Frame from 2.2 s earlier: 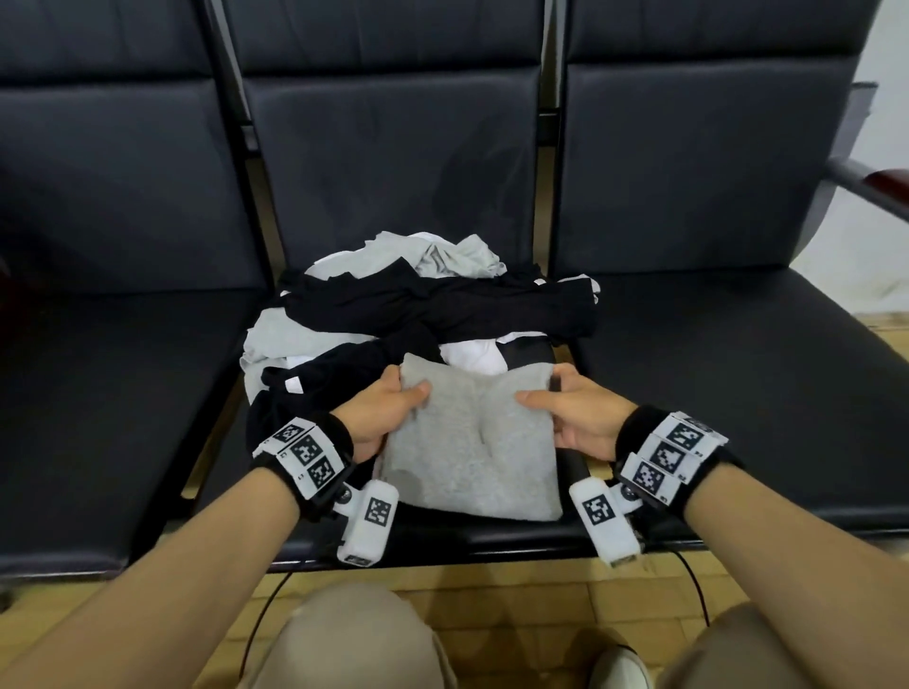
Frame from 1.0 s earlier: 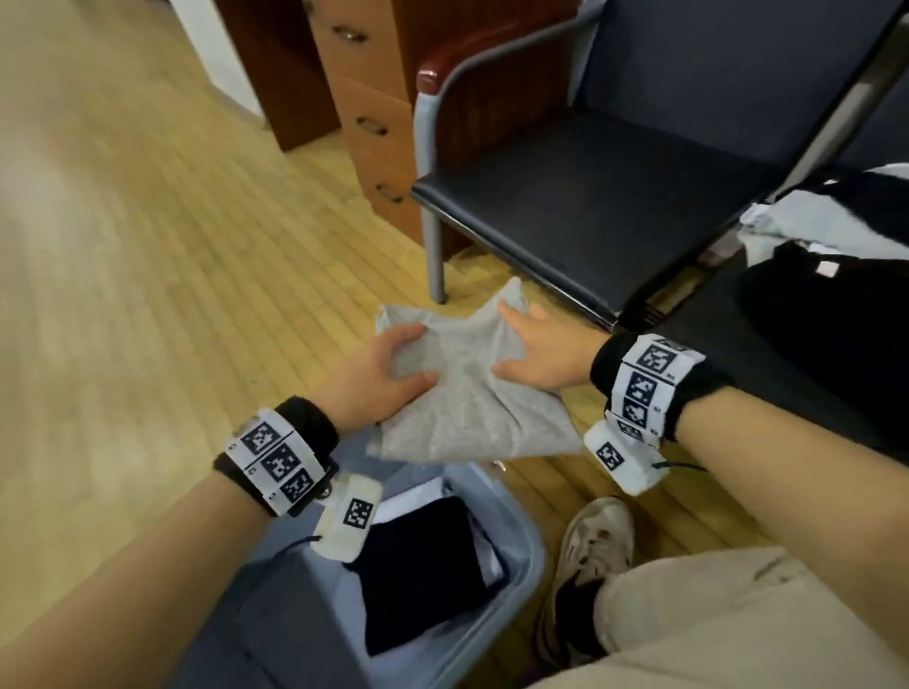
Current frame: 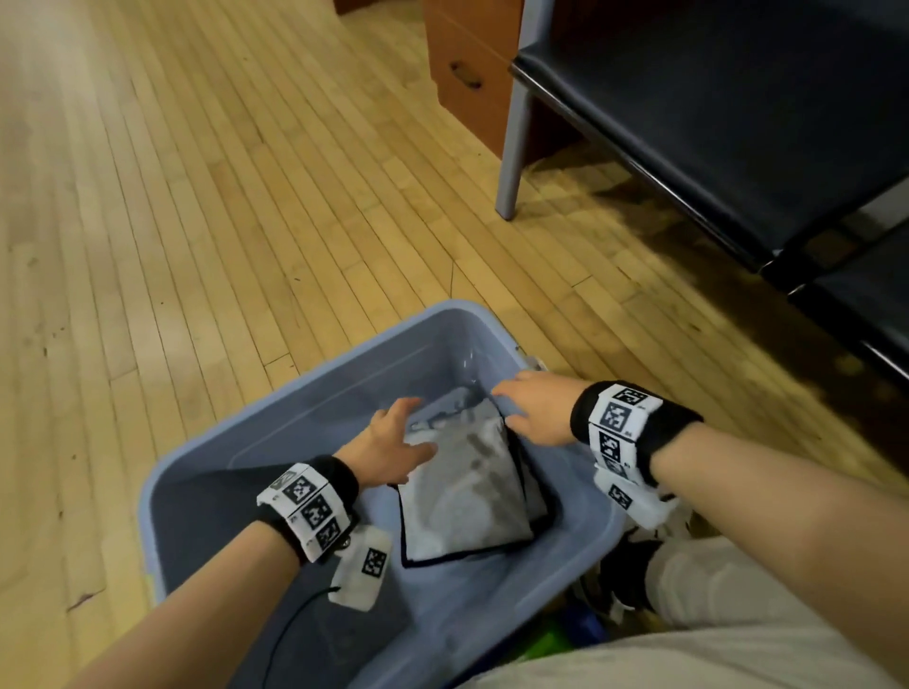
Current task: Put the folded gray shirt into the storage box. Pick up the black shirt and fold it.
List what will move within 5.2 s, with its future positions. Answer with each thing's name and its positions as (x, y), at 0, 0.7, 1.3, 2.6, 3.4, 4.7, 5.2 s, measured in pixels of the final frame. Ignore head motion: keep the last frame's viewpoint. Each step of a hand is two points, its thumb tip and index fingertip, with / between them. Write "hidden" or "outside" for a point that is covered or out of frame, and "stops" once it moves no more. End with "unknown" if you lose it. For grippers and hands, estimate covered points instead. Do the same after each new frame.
left hand: (434, 442)/(420, 398) (766, 169)/(770, 184) outside outside outside outside outside
right hand: (508, 417)/(497, 388) outside/(894, 208) outside outside outside unknown

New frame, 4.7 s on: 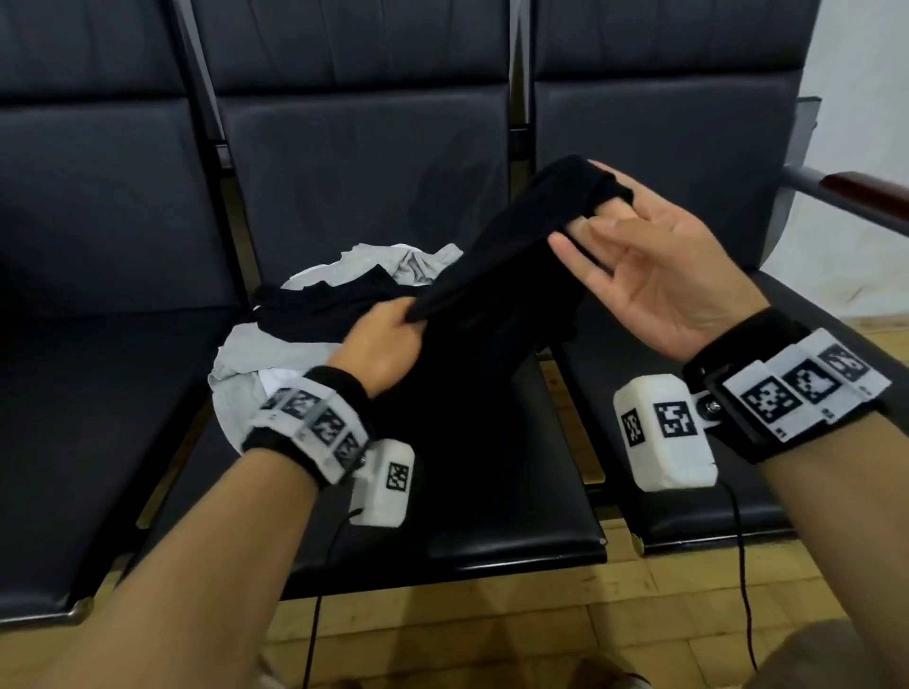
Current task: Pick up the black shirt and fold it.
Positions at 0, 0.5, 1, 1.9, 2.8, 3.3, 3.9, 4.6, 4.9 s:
black sleeveless shirt: (490, 305) (456, 323) (446, 356) (486, 386) (458, 377) (456, 380) (470, 381) (506, 411) (483, 395)
left hand: (418, 318)/(441, 322) (335, 242)/(386, 230) (273, 222)/(292, 202) (468, 404)/(468, 382) (400, 304)/(413, 284) (344, 308)/(361, 313) (348, 305)/(330, 299) (506, 368)/(508, 367) (448, 262)/(464, 301)
right hand: (594, 226)/(579, 172) (579, 245)/(579, 304) (562, 313)/(551, 335) (523, 294)/(566, 228) (532, 303)/(518, 314) (590, 315)/(582, 291) (614, 307)/(598, 313) (545, 285)/(525, 277) (506, 382)/(534, 368)

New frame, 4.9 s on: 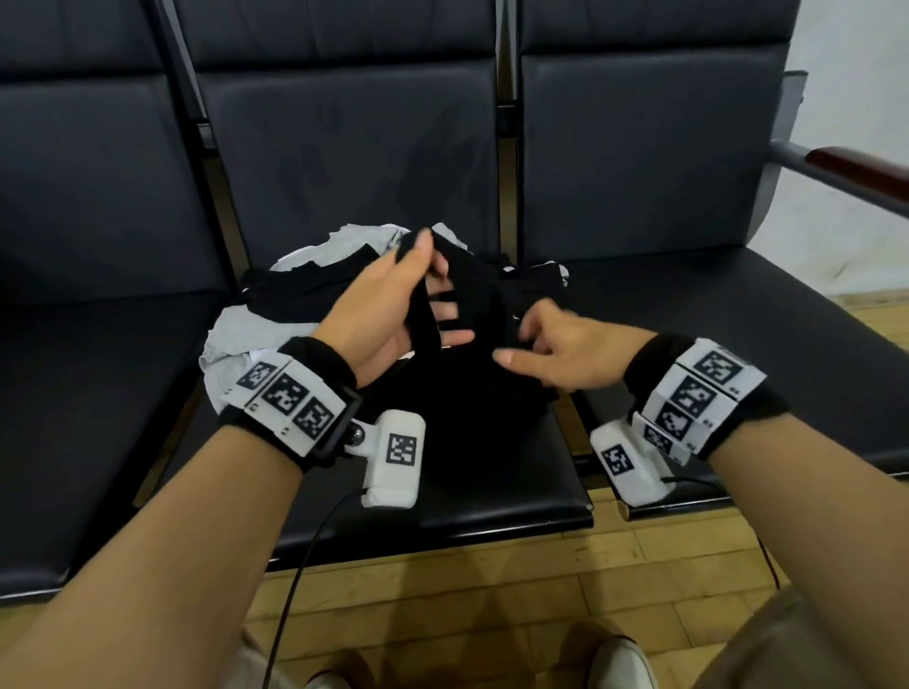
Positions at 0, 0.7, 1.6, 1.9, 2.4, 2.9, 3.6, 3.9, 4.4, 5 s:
black sleeveless shirt: (469, 362) (472, 368) (363, 98) hidden hidden (393, 187) (313, 279) (331, 319) (461, 319) (488, 340)
left hand: (434, 235)/(451, 273) (416, 210)/(399, 153) unknown
right hand: (494, 354)/(521, 342) (507, 271)/(483, 269) unknown

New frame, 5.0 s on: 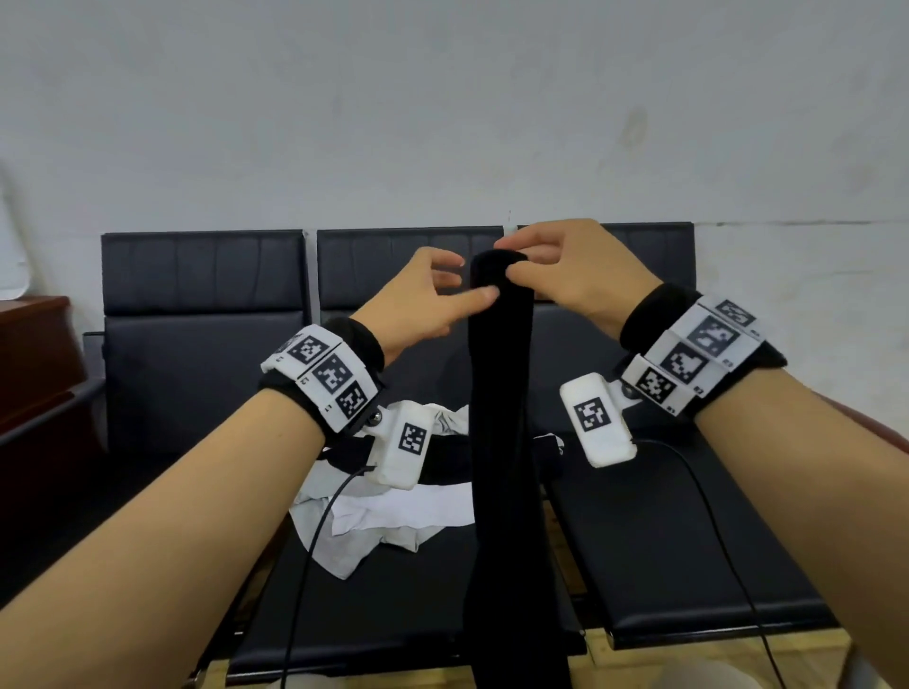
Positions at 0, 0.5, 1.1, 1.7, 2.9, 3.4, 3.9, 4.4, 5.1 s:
black sleeveless shirt: (506, 490) (494, 468) (504, 462) (521, 483) (435, 500) (419, 494) (412, 489) (411, 492) (422, 491)
left hand: (491, 289)/(468, 270) (479, 329)/(471, 339) (499, 335)/(486, 358) (512, 321)/(517, 328) (406, 315)/(426, 328) (427, 321)/(449, 327) (424, 324)/(444, 329) (418, 329)/(434, 331) (402, 326)/(421, 332)
right hand: (511, 267)/(495, 246) (562, 235)/(548, 234) (552, 212)/(540, 212) (511, 275)/(506, 281) (495, 601)/(450, 533) (424, 543)/(423, 549) (401, 560)/(405, 561) (388, 564)/(428, 582) (453, 554)/(485, 555)

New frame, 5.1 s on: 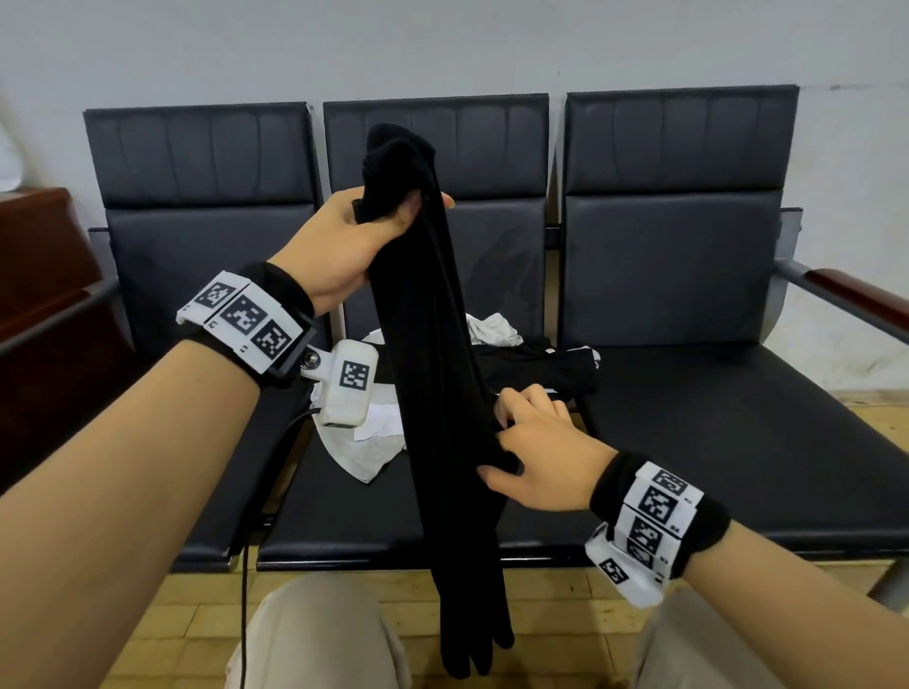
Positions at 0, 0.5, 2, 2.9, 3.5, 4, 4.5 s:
black sleeveless shirt: (443, 405) (447, 409) (514, 464) (496, 452) (485, 447) (482, 391) (486, 383)
left hand: (418, 201)/(444, 210) (366, 203)/(375, 228) (460, 372)/(490, 428) (427, 337)/(430, 311) (437, 366)/(446, 334) (431, 268)/(426, 241) (433, 259)/(445, 255)
right hand: (478, 471)/(514, 473) (535, 445)/(537, 437) (549, 333)/(496, 333) (591, 307)/(575, 289) (566, 340)/(546, 328) (590, 275)/(555, 255) (582, 263)/(570, 238)

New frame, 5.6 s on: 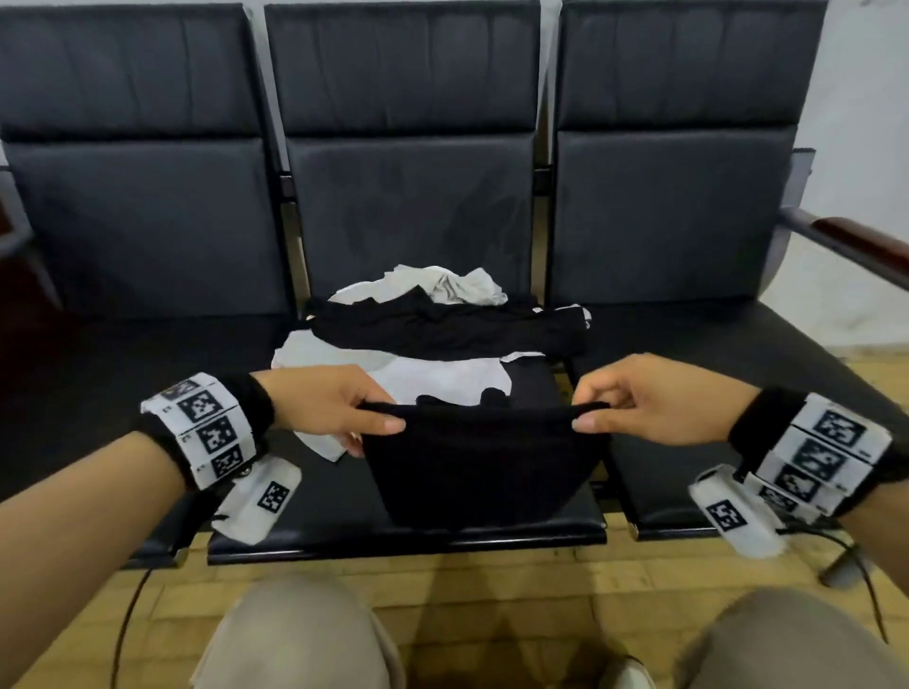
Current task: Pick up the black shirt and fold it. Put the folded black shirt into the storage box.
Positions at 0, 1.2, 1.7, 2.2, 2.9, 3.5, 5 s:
black sleeveless shirt: (480, 462) (464, 437) (439, 412) (315, 440) outside outside outside
left hand: (404, 426)/(407, 445) (434, 420)/(419, 438) (386, 394)/(387, 396) (269, 443)/(284, 438) outside outside (166, 481)/(186, 483)
right hand: (571, 425)/(577, 430) (499, 417)/(499, 423) (481, 380)/(481, 380) (352, 378)/(333, 377) outside outside (240, 415)/(236, 429)

